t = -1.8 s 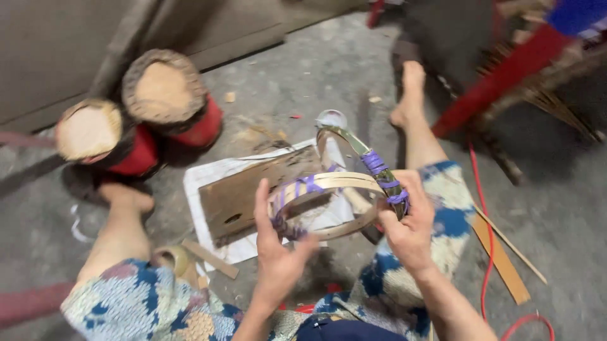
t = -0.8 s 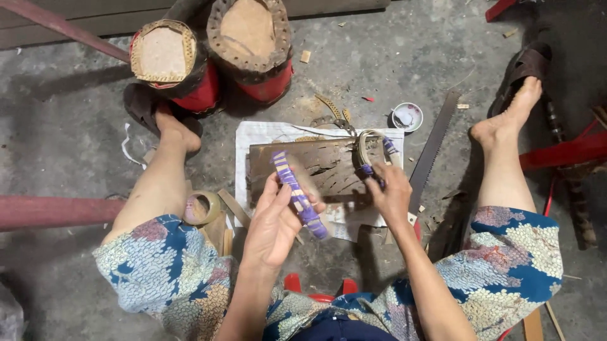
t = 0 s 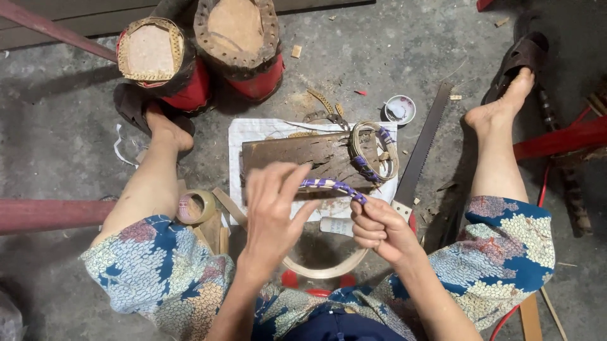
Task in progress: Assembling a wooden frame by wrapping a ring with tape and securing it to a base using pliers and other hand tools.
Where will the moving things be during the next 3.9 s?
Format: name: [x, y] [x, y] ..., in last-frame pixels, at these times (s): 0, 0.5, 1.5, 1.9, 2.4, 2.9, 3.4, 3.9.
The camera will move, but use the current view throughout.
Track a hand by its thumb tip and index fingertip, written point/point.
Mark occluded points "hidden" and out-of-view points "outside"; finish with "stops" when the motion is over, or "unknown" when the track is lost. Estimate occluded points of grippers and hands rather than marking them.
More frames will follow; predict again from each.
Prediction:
large bamboo ring with purple wrapping: [321, 227] [334, 236] [321, 234] [321, 236] [326, 210] [322, 195] [244, 154] [240, 156]
small bamboo ring with purple ties: [374, 152] [374, 152] [374, 152] [374, 152] [374, 152] [374, 152] [370, 148] [388, 133]
left hand: [311, 194]/[306, 171] [286, 180]/[301, 174] [258, 209]/[267, 183] [256, 214]/[265, 183] [269, 185]/[275, 163] [279, 189]/[277, 162] [212, 182]/[205, 168] [206, 188]/[203, 173]
right hand: [365, 205]/[358, 211] [354, 201]/[346, 205] [392, 213]/[366, 196] [382, 214]/[363, 194] [381, 195]/[367, 188] [374, 189]/[368, 172] [363, 164]/[371, 154] [371, 159]/[373, 154]

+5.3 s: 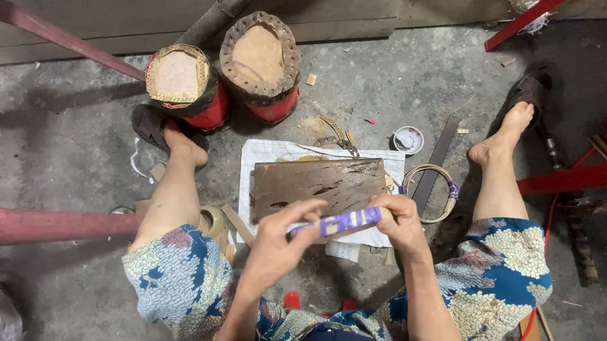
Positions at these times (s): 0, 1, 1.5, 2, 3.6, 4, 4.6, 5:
large bamboo ring with purple wrapping: [337, 225] [347, 229] [294, 186] [281, 183] [279, 180] [372, 201] [327, 211] [318, 205]
left hand: [316, 227]/[322, 203] [321, 214]/[325, 221] [265, 183]/[274, 183] [245, 180]/[257, 184] [252, 178]/[269, 181] [345, 216]/[348, 227] [341, 233]/[348, 209] [332, 226]/[336, 204]
right hand: [379, 220]/[369, 219] [374, 211]/[363, 195] [480, 209]/[476, 209] [366, 235]/[359, 230] [532, 142]/[532, 124] [402, 210]/[399, 195] [356, 223]/[355, 218] [349, 217]/[349, 221]

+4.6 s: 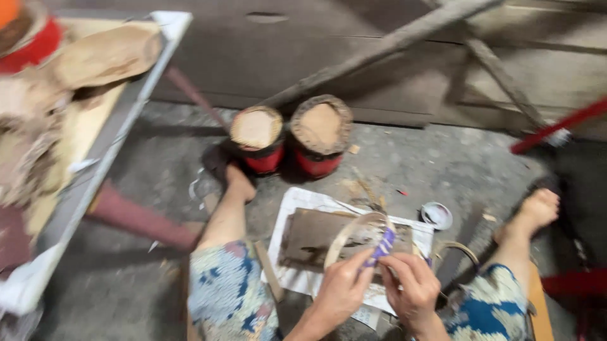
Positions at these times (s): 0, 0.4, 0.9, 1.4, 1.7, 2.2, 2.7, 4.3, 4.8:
large bamboo ring with purple wrapping: [360, 248] [355, 244] [341, 241] [347, 242] [341, 245] [331, 243] [356, 255] [411, 262] [426, 252]
dark hooked sickle knife: [541, 339] [541, 339] [541, 339] [541, 339] [541, 339] [525, 329] [522, 328] hidden hidden
left hand: [370, 270]/[379, 251] [360, 268]/[367, 249] [344, 259]/[347, 242] [339, 253]/[340, 242] [335, 245]/[339, 239] [329, 243]/[330, 233] [335, 247]/[342, 241] outside [128, 339]/outside
right hand: [385, 264]/[384, 259] [380, 257]/[379, 260] [374, 250]/[371, 261] [430, 276]/[429, 271] outside outside outside [444, 259]/[441, 255] [464, 252]/[460, 249]

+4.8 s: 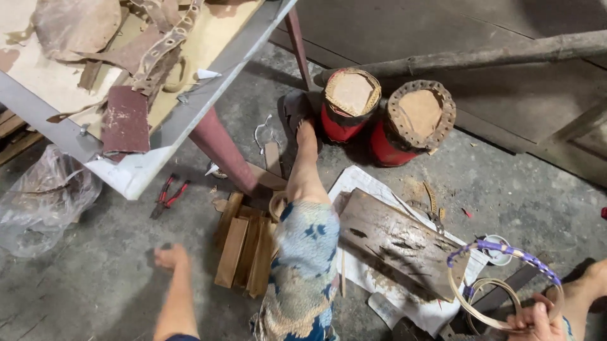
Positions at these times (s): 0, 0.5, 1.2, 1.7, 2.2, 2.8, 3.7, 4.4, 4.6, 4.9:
large bamboo ring with purple wrapping: [505, 286] [534, 308] [394, 239] [394, 239] [394, 239] [394, 239] [389, 230] [501, 287] [506, 292] [460, 244]
red-handled pliers: [168, 198] [175, 206] [185, 216] [183, 219] [452, 302] [460, 293] [511, 332] [539, 340] [528, 339] [501, 332]
left hand: [174, 247]/[158, 252] [188, 216]/[174, 195] [193, 214]/[190, 216] [192, 218]/[193, 216] [449, 334]/[445, 334] [453, 296]/[462, 282] [423, 234]/[409, 228] [481, 287]/[493, 282] [484, 291]/[496, 285] [473, 295]/[476, 278]
right hand: [542, 302]/[536, 296] [564, 329]/[557, 317] [432, 271]/[432, 267] [434, 272]/[424, 266] [472, 325]/[438, 290] [435, 306]/[439, 288] [479, 322]/[496, 329] outside/[498, 327] outside/[498, 323] outside/[489, 330]

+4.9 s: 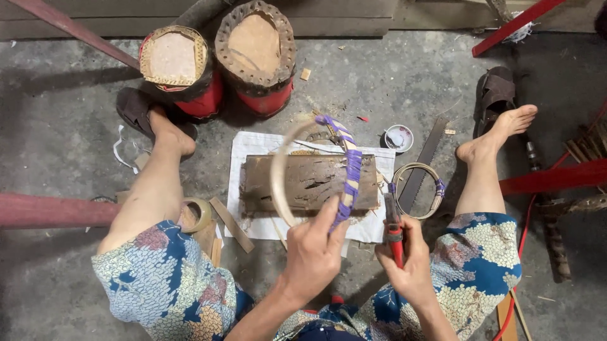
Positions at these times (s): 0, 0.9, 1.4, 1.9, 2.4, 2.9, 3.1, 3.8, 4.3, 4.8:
large bamboo ring with purple wrapping: [316, 177] [320, 191] [311, 182] [316, 187] [308, 175] [341, 186] [344, 196] [356, 197] [316, 156] [353, 180]
red-handled pliers: [394, 230] [372, 225] [421, 254] [374, 212] [400, 230] [418, 211] [425, 194] [366, 232] [357, 237] [357, 237]
left hand: [345, 221]/[344, 201] [340, 225]/[343, 194] [340, 218]/[336, 187] [347, 222]/[343, 191] [336, 215]/[332, 184] [328, 210]/[337, 187] [315, 205]/[332, 190] [295, 191]/[309, 199] [325, 199]/[339, 184] [328, 204]/[326, 193]
right hand: [380, 250]/[389, 231] [384, 245]/[393, 218] [398, 249]/[405, 230] [393, 241]/[394, 218] [383, 238]/[390, 220] [392, 213]/[403, 198] [400, 199]/[410, 190] [354, 244]/[365, 239] [367, 220]/[368, 212] [353, 187]/[355, 186]

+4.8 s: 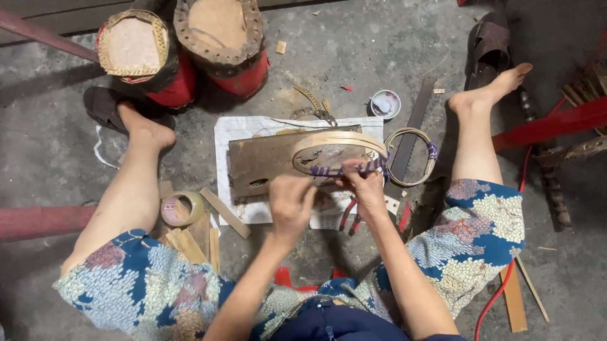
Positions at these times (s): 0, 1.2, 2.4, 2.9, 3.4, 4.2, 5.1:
large bamboo ring with purple wrapping: [340, 156] [327, 185] [380, 179] [388, 154] [427, 150] [357, 183] [342, 171]
flat pale wooden slat: hidden hidden [198, 261] [221, 228] [261, 172] [322, 145] [327, 137]
left hand: [315, 184]/[311, 173] [307, 181]/[303, 174] [189, 265]/[162, 268] [169, 264]/[145, 267] [263, 170]/[265, 164] [327, 174]/[320, 144] [326, 184]/[323, 155]
right hand: [340, 163]/[343, 162] [312, 178]/[319, 170] [352, 160]/[344, 165] [360, 167]/[361, 170] [393, 159]/[393, 165] [350, 172]/[357, 176] [340, 170]/[347, 171]

